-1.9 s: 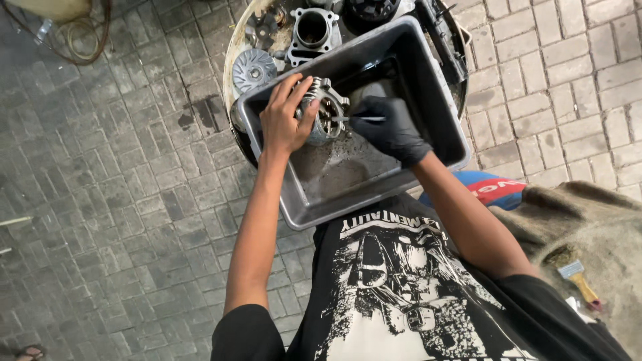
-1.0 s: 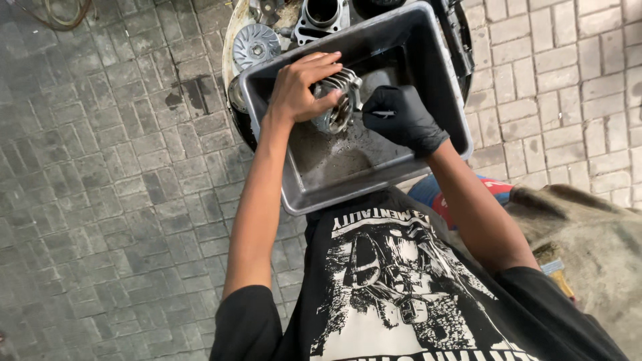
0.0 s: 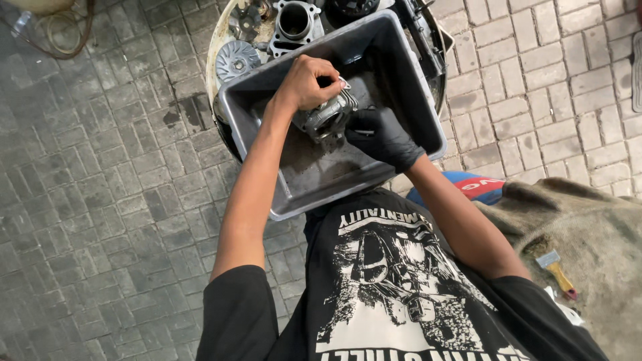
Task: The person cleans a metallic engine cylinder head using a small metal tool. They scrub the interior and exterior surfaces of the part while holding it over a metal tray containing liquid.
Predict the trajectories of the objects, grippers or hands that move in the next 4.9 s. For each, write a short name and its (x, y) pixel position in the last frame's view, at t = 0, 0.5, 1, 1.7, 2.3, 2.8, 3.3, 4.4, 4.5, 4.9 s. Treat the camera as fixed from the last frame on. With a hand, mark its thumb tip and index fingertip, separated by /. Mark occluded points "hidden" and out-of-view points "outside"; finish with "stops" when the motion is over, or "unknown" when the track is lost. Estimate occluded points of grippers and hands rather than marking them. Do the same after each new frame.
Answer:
finned metal cylinder head: (325, 110) (321, 104) (311, 102) stops
small thin metal-handled brush: (356, 131) (349, 131) (340, 124) (341, 129) (380, 107) (367, 77) (377, 81) (342, 126) (337, 127) (342, 129)
left hand: (344, 82)/(336, 90) (337, 72)/(330, 84) (320, 67)/(323, 77) (320, 64)/(320, 81) (310, 61)/(310, 79) (300, 64)/(304, 80) (299, 61)/(303, 79) (303, 64)/(312, 74) stops
right hand: (349, 131)/(351, 134) (340, 130)/(342, 129) (322, 122)/(322, 116) (336, 126)/(344, 131) (375, 98)/(375, 97) (368, 78)/(365, 70) (375, 77)/(376, 77) (334, 121)/(338, 129) (332, 123)/(336, 131) (338, 123)/(345, 131)

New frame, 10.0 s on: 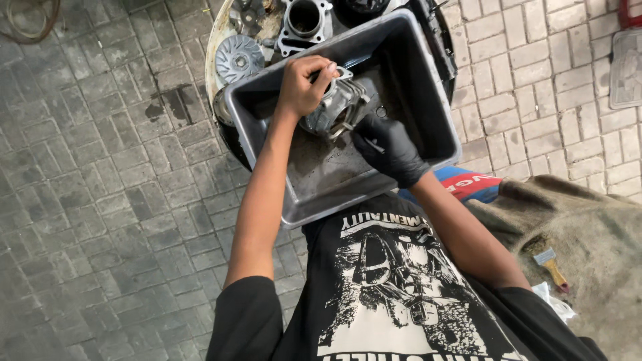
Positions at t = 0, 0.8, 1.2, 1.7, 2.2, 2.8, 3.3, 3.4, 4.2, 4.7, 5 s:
finned metal cylinder head: (333, 105) (334, 103) (335, 103) (336, 104) (336, 102) (331, 106) (324, 109) (319, 110) (321, 129) stops
small thin metal-handled brush: (363, 137) (359, 139) (359, 139) (361, 143) (364, 141) (385, 138) (378, 77) (371, 81) (379, 91) (396, 100) (370, 104)
left hand: (336, 65)/(341, 77) (334, 63)/(340, 76) (332, 61)/(339, 73) (337, 61)/(340, 77) (333, 60)/(336, 78) (334, 79)/(326, 85) (327, 117)/(310, 88) (321, 122)/(304, 89) (318, 154)/(319, 102) (312, 143)/(323, 100) (313, 140)/(327, 102)
right hand: (353, 133)/(360, 139) (349, 134)/(353, 141) (353, 132)/(360, 138) (349, 133)/(353, 135) (351, 137)/(354, 137) (371, 133)/(373, 133) (369, 73)/(369, 69) (362, 83)/(364, 79) (369, 92)/(368, 87) (383, 97)/(380, 90) (350, 104)/(350, 100)

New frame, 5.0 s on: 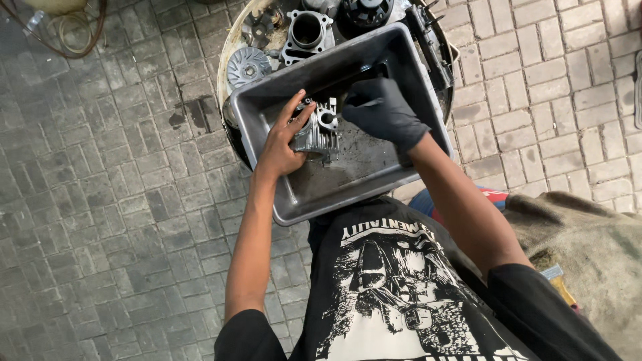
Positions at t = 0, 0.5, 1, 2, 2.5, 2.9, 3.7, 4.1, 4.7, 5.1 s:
finned metal cylinder head: (315, 130) (316, 133) (320, 138) (316, 131) (315, 128) (322, 125) (324, 125) (323, 126) (325, 122) (328, 122)
small thin metal-handled brush: (357, 107) (347, 102) (346, 101) (363, 140) (355, 135) (363, 154) (360, 159) (360, 146) (383, 138) (383, 150)
left hand: (306, 142)/(317, 105) (306, 143)/(320, 110) (310, 147)/(325, 116) (308, 111)/(319, 107) (309, 108)/(318, 104) (317, 98)/(329, 101) (324, 99)/(331, 101) (323, 103)/(329, 104) (318, 92)/(330, 99) (324, 93)/(333, 97)
right hand: (338, 107)/(338, 103) (327, 110)/(334, 105) (328, 114)/(332, 108) (347, 140)/(346, 138) (339, 129)/(342, 140) (345, 147)/(349, 159) (346, 149)/(349, 160) (341, 137)/(345, 150) (366, 130)/(370, 134) (369, 144)/(375, 144)

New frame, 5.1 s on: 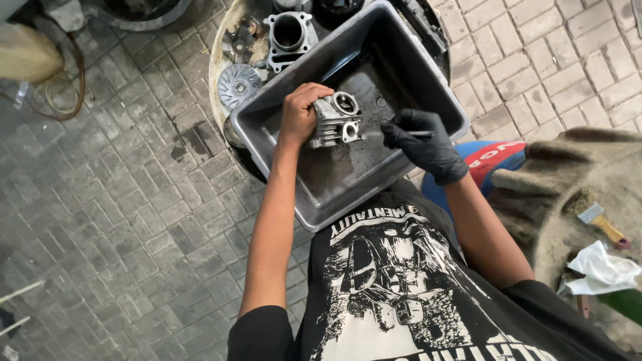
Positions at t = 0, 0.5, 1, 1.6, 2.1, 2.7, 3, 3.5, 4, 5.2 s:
finned metal cylinder head: (335, 120) (334, 119) (323, 113) (319, 108) (321, 106) (312, 110) (306, 109) (303, 113) (305, 123) (305, 119)
small thin metal-handled brush: (398, 134) (407, 125) (390, 120) (393, 113) (395, 109) (372, 74) (354, 94) (354, 96) (380, 122) (363, 132)
left hand: (325, 93)/(334, 95) (322, 92)/(333, 94) (308, 85)/(319, 89) (297, 85)/(312, 84) (295, 87)/(312, 82) (284, 102)/(293, 90) (275, 112)/(288, 93) (319, 140)/(284, 100) (324, 146)/(287, 115) (321, 143)/(286, 110)
right hand: (382, 131)/(388, 130) (385, 117)/(387, 122) (370, 116)/(376, 116) (375, 107)/(384, 109) (373, 102)/(384, 100) (367, 74)/(364, 74) (337, 91)/(335, 96) (338, 88)/(336, 90) (367, 114)/(358, 121) (347, 133)/(341, 134)

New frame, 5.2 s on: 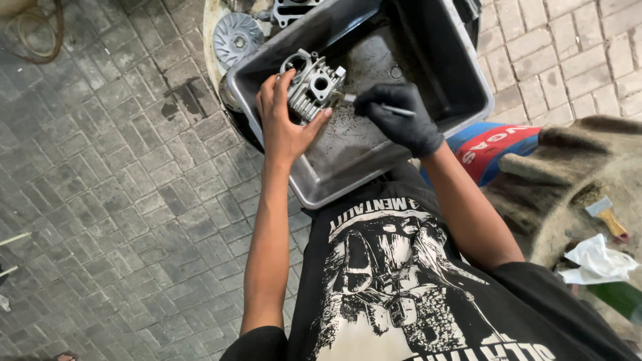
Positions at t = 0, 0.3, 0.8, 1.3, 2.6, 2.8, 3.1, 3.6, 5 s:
small thin metal-handled brush: (379, 105) (376, 112) (386, 97) (377, 92) (364, 118) (363, 112) (373, 111) (372, 125) (364, 137)
left hand: (330, 114)/(293, 73) (328, 111)/(293, 71) (323, 105)/(289, 68) (320, 100)/(281, 61) (320, 113)/(284, 68) (322, 115)/(287, 70) (322, 116)/(291, 71) (333, 122)/(304, 73) (336, 122)/(296, 69)
right hand: (360, 105)/(353, 106) (357, 111)/(349, 114) (370, 93)/(361, 91) (359, 90)/(350, 88) (343, 115)/(337, 111) (350, 96)/(344, 99) (358, 103)/(349, 114) (352, 118)/(346, 116) (347, 129)/(338, 135)

